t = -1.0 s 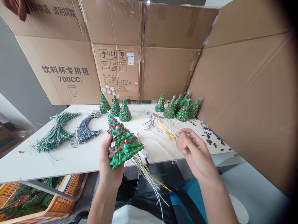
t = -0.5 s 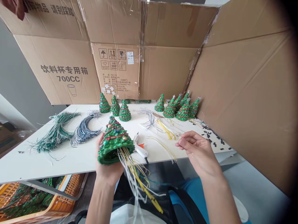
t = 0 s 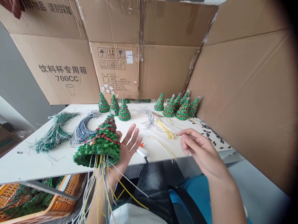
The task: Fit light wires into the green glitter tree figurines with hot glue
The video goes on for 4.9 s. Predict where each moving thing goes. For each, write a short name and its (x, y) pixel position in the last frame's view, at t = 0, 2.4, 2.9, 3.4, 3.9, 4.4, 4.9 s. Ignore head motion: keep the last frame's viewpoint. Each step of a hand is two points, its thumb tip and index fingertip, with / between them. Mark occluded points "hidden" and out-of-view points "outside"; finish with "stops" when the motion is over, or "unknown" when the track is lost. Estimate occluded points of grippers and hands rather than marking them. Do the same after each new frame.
green glitter tree figurine with red garland and dangling wires: (101, 144) hidden hidden (116, 145) (124, 144) (135, 146) (120, 143)
right hand: (182, 134)/(178, 136) (163, 141)/(161, 142) (168, 136)/(165, 139) (178, 134)/(185, 147) (170, 143)/(178, 156) (158, 157)/(161, 155) (161, 140)/(164, 142)

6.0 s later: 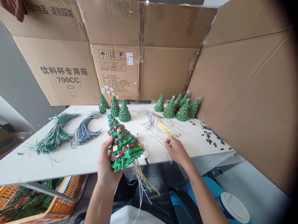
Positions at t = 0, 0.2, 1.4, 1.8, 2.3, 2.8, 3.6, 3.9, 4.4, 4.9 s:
green glitter tree figurine with red garland and dangling wires: (123, 144) (123, 145) (130, 146) (138, 149) (141, 150) (141, 150) (140, 150) (138, 148) stops
yellow and white light wire: (164, 146) (164, 145) (187, 130) hidden hidden hidden hidden (172, 188) (171, 198) hidden
left hand: (113, 135)/(120, 129) (112, 135)/(120, 130) (123, 136)/(128, 136) (134, 139)/(135, 139) (139, 139)/(138, 137) (140, 139)/(137, 136) (139, 140)/(137, 139) (136, 140)/(135, 139) (134, 139)/(134, 138) (133, 139)/(133, 138)
right hand: (161, 143)/(163, 141) (162, 141)/(164, 141) (181, 132)/(181, 137) (172, 146)/(172, 149) (169, 143)/(172, 147) (168, 145)/(172, 152) (167, 155)/(170, 160) (160, 179)/(161, 177) (153, 195)/(148, 191) (163, 168)/(161, 169)

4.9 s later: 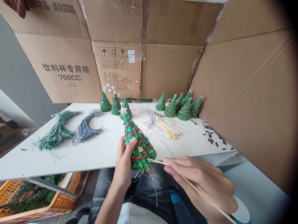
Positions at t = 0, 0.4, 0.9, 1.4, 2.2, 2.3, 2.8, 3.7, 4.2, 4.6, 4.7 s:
yellow and white light wire: (189, 182) (186, 189) (178, 190) (178, 192) (172, 189) (172, 189) (169, 188) (172, 188) (191, 182) (187, 187) (186, 189)
right hand: (165, 167)/(164, 168) (158, 174)/(158, 177) (156, 163)/(153, 168) (156, 162)/(155, 169) (156, 161)/(149, 163) (156, 161)/(150, 163) (155, 160)/(149, 162) (155, 160)/(149, 161) (159, 154)/(156, 158) (157, 158)/(153, 162) (157, 157)/(152, 162)

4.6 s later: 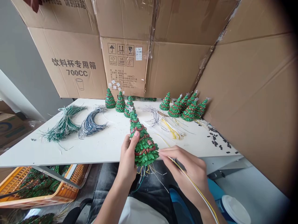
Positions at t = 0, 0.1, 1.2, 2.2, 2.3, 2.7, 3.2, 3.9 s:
yellow and white light wire: (194, 184) (193, 185) (190, 185) (190, 186) (192, 186) (190, 185) (185, 187) (192, 176)
left hand: (139, 130)/(140, 130) (140, 130)/(141, 130) (137, 128)/(140, 131) (141, 132)/(143, 134) (140, 131)/(142, 132) (140, 132)/(140, 132) (141, 134)/(141, 133) (136, 135)/(136, 136)

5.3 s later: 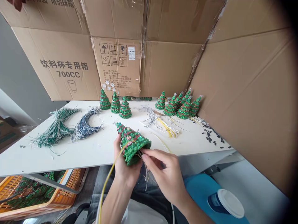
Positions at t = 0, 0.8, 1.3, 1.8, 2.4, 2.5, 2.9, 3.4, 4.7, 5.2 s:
green glitter tree figurine with red garland and dangling wires: (132, 142) (141, 147) (141, 148) (142, 147) (141, 149) (140, 149) (143, 148) (142, 150) (140, 152) (134, 150)
yellow and white light wire: (107, 179) (156, 186) (135, 188) (119, 184) (202, 171) (193, 175) (157, 154) (189, 158) (154, 137) (140, 141)
left hand: (122, 133)/(132, 135) (128, 136)/(139, 140) (128, 137)/(139, 139) (130, 136)/(141, 140) (128, 139)/(140, 140) (127, 139)/(140, 144) (131, 143)/(141, 163) (130, 140)/(144, 148) (128, 142)/(141, 141) (121, 140)/(132, 136)
right hand: (143, 154)/(138, 154) (151, 151)/(150, 165) (154, 152)/(153, 170) (155, 151)/(152, 166) (155, 153)/(152, 169) (152, 155)/(150, 167) (150, 153)/(149, 163) (151, 151)/(152, 167) (144, 159)/(152, 174) (146, 171)/(161, 185)

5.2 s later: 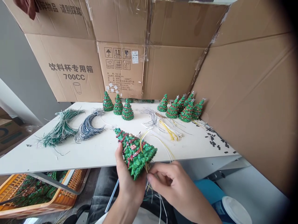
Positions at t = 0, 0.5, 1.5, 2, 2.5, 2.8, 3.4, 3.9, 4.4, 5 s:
green glitter tree figurine with red garland and dangling wires: (136, 152) (142, 151) (143, 154) (149, 154) (147, 155) (149, 153) (142, 151) (144, 150) (143, 150) (141, 158)
yellow and white light wire: (142, 143) (153, 170) (154, 169) (161, 174) hidden hidden hidden hidden hidden hidden
left hand: (123, 141)/(134, 138) (131, 141)/(139, 139) (131, 143)/(142, 144) (138, 143)/(148, 145) (133, 145)/(146, 144) (136, 142)/(145, 140) (140, 149)/(132, 138) (138, 141)/(142, 142) (136, 143)/(140, 143) (139, 159)/(137, 139)
right hand: (148, 173)/(163, 188) (160, 192)/(173, 204) (151, 162)/(159, 176) (160, 171)/(168, 183) (157, 159)/(157, 173) (162, 157)/(167, 176) (156, 162)/(157, 172) (157, 162)/(158, 171) (156, 162)/(153, 171) (153, 184)/(154, 178)

